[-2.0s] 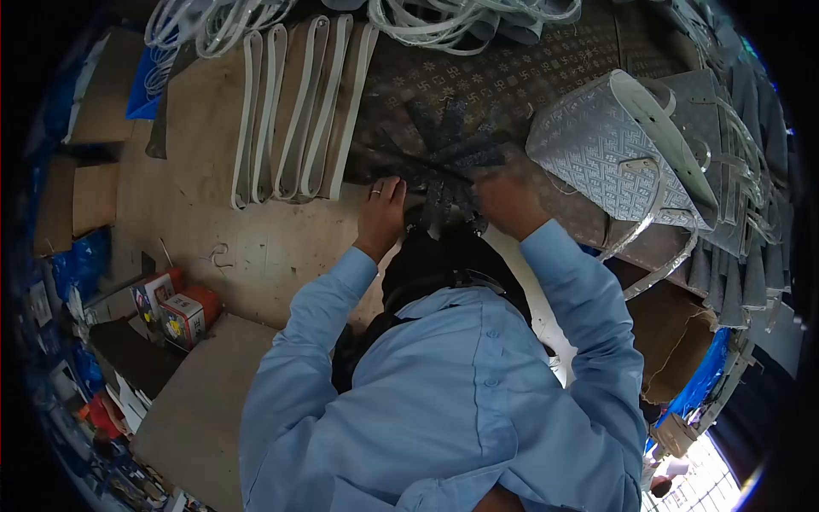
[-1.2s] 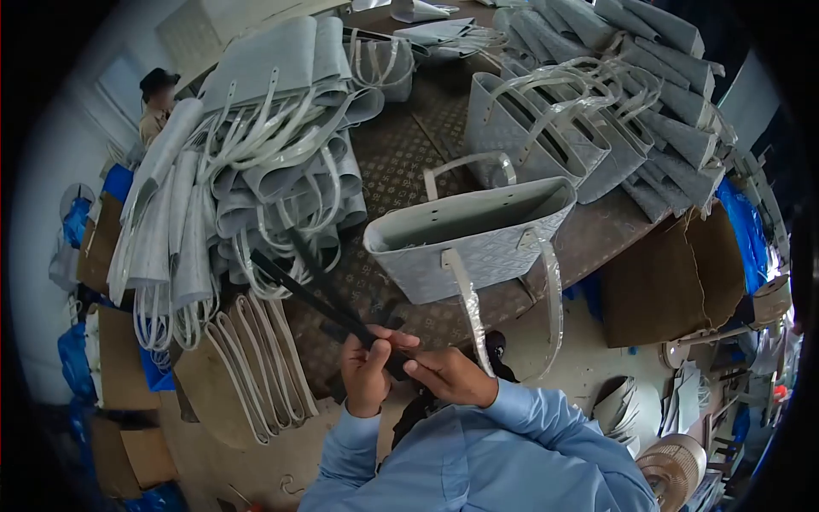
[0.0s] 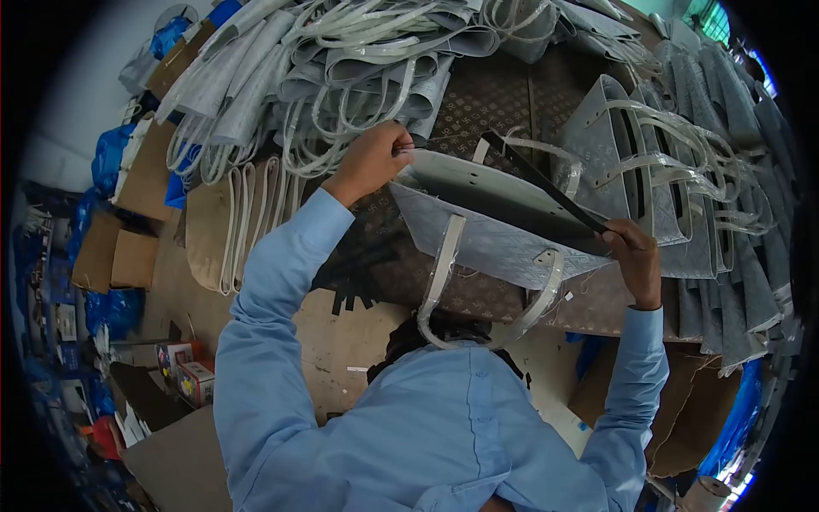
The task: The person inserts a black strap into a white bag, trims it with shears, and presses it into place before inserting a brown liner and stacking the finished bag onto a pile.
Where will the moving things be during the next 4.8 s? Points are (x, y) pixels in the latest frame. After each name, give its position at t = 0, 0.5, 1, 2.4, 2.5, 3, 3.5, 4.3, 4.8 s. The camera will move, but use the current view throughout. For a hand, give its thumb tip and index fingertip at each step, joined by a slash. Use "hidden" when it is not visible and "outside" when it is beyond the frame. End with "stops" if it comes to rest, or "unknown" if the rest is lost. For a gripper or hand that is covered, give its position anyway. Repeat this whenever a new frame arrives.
white patterned tote bag: (499, 224) (495, 222) (497, 221) (492, 215) (491, 215) (482, 227) (485, 236) (472, 248) (463, 232)
black strap: (544, 183) (532, 215) (522, 218) (538, 226) (539, 229) (527, 228) (512, 229) (483, 214) (500, 212)
black strap: (412, 145) (416, 66) (471, 118) (459, 112) (458, 84) (450, 96) (460, 117) (392, 232) (387, 220)
left hand: (415, 158)/(407, 147) (403, 112)/(399, 121) (424, 156)/(422, 149) (439, 126)/(443, 116) (433, 117)/(436, 108) (434, 163)/(438, 178) (430, 187)/(432, 200) (392, 192)/(400, 195) (386, 179)/(389, 190)
right hand: (609, 234)/(606, 227) (590, 233)/(590, 226) (589, 233)/(589, 225) (583, 239)/(585, 233) (584, 238)/(586, 232) (584, 233)/(586, 227) (582, 235)/(586, 230) (552, 221)/(553, 219) (552, 209)/(554, 206)

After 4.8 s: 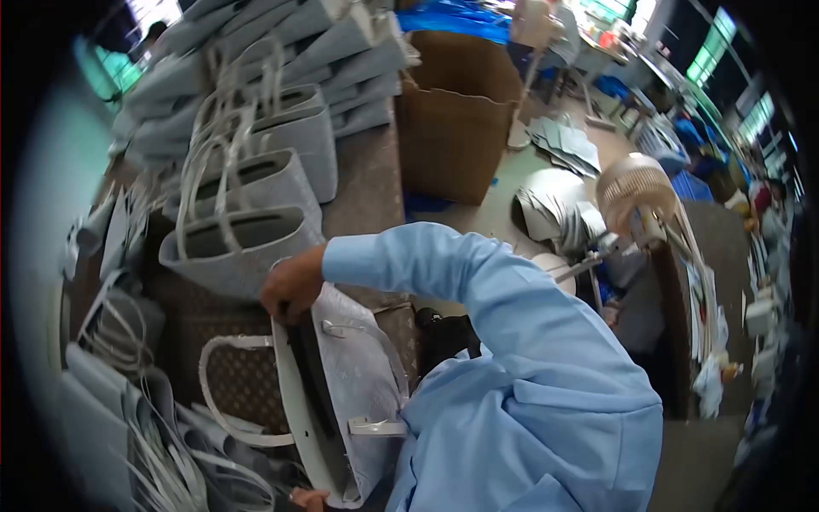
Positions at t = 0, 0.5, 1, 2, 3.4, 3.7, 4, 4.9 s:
black strap: (310, 378) (310, 402) hidden hidden (568, 292) (565, 284) (536, 394) outside
black strap: (348, 483) (340, 485) (320, 470) outside (568, 292) (562, 280) (536, 394) outside
red and black handled shears: hidden hidden hidden hidden (729, 304) (706, 303) hidden hidden
left hand: (312, 487)/(320, 480) outside/(317, 508) outside outside (561, 306)/(557, 309) (566, 300)/(562, 303) (549, 406)/(545, 414) outside
right hand: (293, 328)/(290, 325) (295, 336)/(295, 328) (294, 282)/(287, 284) (490, 454)/(480, 466) (708, 336)/(708, 331) (702, 311)/(701, 309) (686, 285)/(686, 283) (630, 349)/(633, 336)

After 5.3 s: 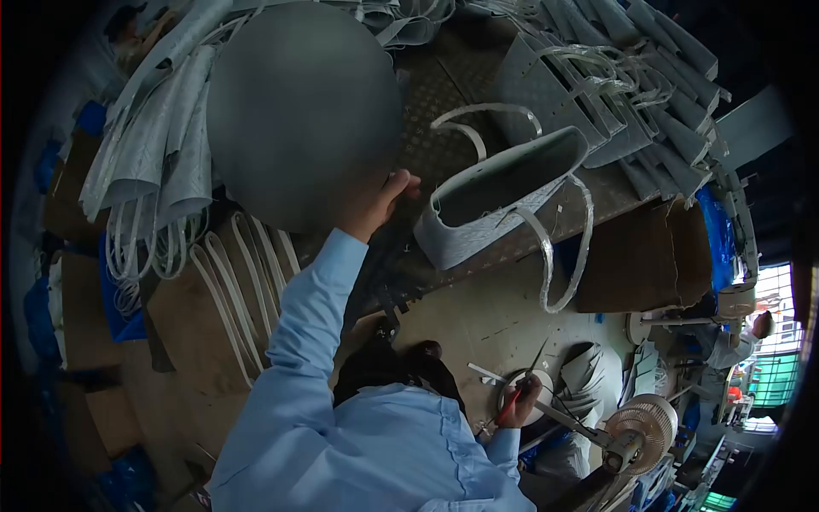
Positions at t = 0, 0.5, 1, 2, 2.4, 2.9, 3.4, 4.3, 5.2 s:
black strap: (395, 153) (443, 135) (407, 112) (331, 161) (303, 229) (520, 110) (520, 118) (530, 107) (625, 131)
black strap: (395, 153) (443, 135) (407, 112) (331, 161) (303, 229) (520, 110) (520, 118) (530, 107) (625, 131)
red and black handled shears: (522, 388) (514, 342) (523, 261) (505, 208) (514, 326) (523, 354) (529, 352) (543, 379) (572, 368)
left hand: (407, 174)/(416, 185) (435, 168)/(429, 188) (440, 163)/(444, 174) (386, 205)/(392, 201) (336, 253)/(342, 247) (504, 143)/(497, 141) (509, 148)/(498, 146) (499, 167)/(487, 173) (589, 146)/(590, 140)
right hand: (507, 387)/(528, 376) (504, 362)/(509, 325) (546, 270)/(512, 258) (519, 217)/(486, 226) (501, 341)/(495, 324) (498, 360)/(497, 341) (513, 354)/(509, 338) (527, 380)/(525, 367) (550, 361)/(554, 352)

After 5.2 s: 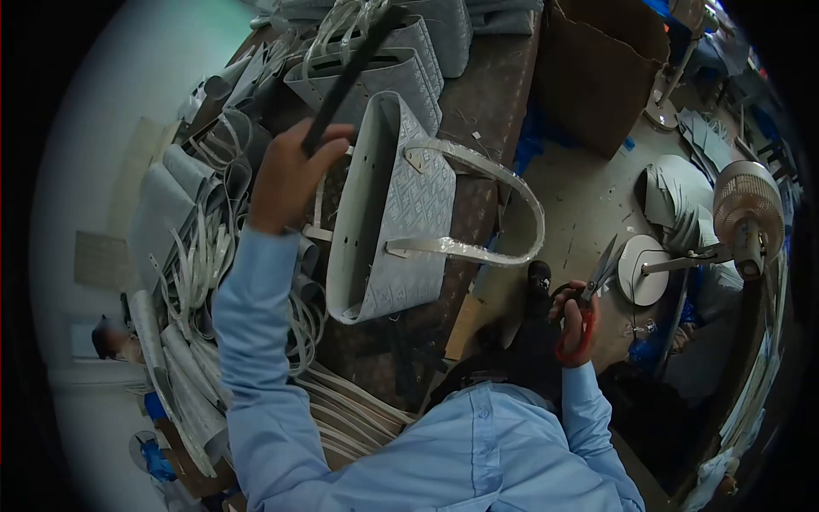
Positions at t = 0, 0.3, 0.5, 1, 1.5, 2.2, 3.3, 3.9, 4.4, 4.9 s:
black strap: (348, 79) (442, 96) (434, 76) (411, 31) (395, 23) (422, 4) (705, 312) (666, 287) (514, 28) (318, 165)
black strap: (348, 79) (442, 96) (434, 76) (411, 31) (395, 23) (422, 4) (705, 312) (638, 286) (257, 367) (209, 364)
red and black handled shears: (586, 302) (609, 242) (609, 181) (548, 130) (437, 98) (475, 119) hidden hidden hidden hidden
left hand: (342, 145)/(344, 132) (405, 104)/(410, 95) (395, 86)/(390, 90) (405, 63)/(400, 70) (393, 57)/(390, 64) (428, 21)/(427, 29) (703, 314)/(700, 323) (637, 317)/(642, 315) (328, 375)/(306, 324) (278, 325)/(266, 317)
right hand: (570, 301)/(571, 283) (601, 238)/(597, 230) (604, 180)/(597, 176) (539, 134)/(531, 130) (438, 108)/(441, 93) (470, 134)/(485, 126) (742, 385)/(744, 386) (671, 283)/(658, 268) (525, 57)/(506, 44) (359, 131)/(339, 143)

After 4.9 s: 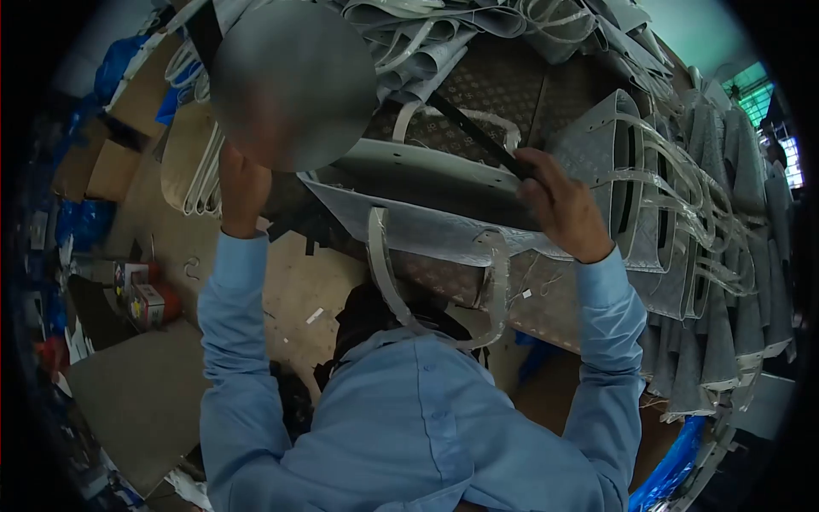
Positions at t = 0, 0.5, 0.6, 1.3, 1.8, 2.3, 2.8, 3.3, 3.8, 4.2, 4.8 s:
black strap: (480, 136) (429, 184) (411, 180) (415, 160) (433, 157) (459, 170) (473, 178) (465, 165) (458, 156) hidden hidden
black strap: (211, 45) (371, 91) (378, 91) (406, 128) (423, 169) (409, 182) (418, 182) (396, 161) (447, 179) (432, 205) (423, 221)
left hand: (265, 109)/(283, 87) (348, 107)/(358, 98) (352, 113)/(359, 99) (380, 139)/(380, 128) (381, 158)/(388, 138) (363, 160)/(380, 143) (378, 167)/(390, 146) (350, 148)/(360, 132) (428, 176)/(426, 151) (387, 188)/(389, 196) (373, 204)/(377, 211)
right hand: (522, 193)/(506, 166) (478, 204)/(470, 193) (463, 197)/(460, 187) (464, 178)/(459, 172) (464, 174)/(463, 168) (515, 187)/(530, 195) (527, 190)/(548, 185) (539, 198)/(548, 192) (482, 197)/(487, 162) (482, 233)/(476, 215) (499, 242)/(482, 234)

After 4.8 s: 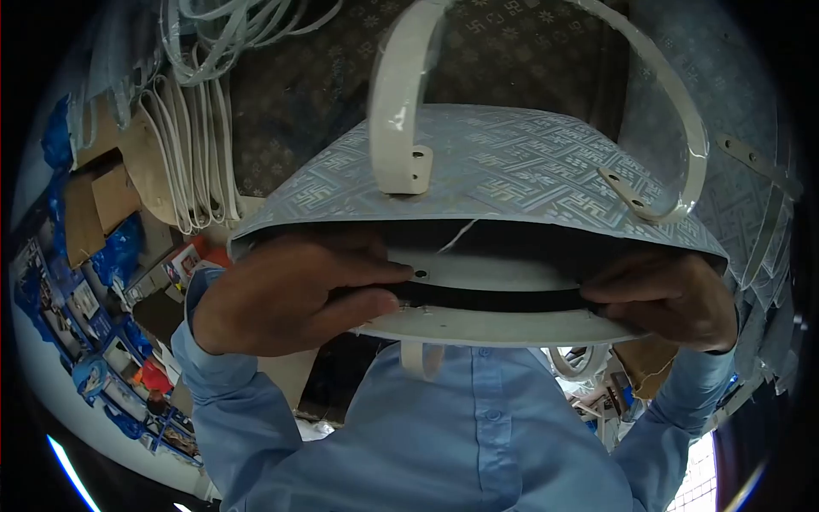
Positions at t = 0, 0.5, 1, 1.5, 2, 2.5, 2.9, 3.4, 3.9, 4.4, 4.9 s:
white patterned tote bag: (480, 224) (533, 228) (546, 241) (519, 279) (493, 237) (611, 262) (623, 300) (640, 300) (516, 323) (523, 345) (542, 275)
black strap: hidden hidden (608, 207) (563, 255) (553, 205) (679, 260) (684, 283) hidden hidden hidden hidden
black strap: (486, 300) (498, 312) hidden hidden hidden hidden hidden hidden (505, 369) (595, 366) (622, 301)
left hand: (387, 307)/(398, 279) (396, 324)/(396, 291) (450, 329)/(416, 315) (316, 290)/(292, 283) (286, 232)/(224, 202) (333, 172)/(303, 144) (267, 160)/(265, 150) (615, 383)/(612, 382) (385, 414)/(372, 389) (298, 365)/(308, 349) (360, 137)/(356, 103)
right hand: (612, 314)/(589, 296) (612, 323)/(593, 308) (573, 327)/(603, 325) (622, 363)/(645, 355) (622, 341)/(635, 326) (573, 372)/(607, 365) (631, 387)/(663, 376) (602, 312)/(618, 287) unknown

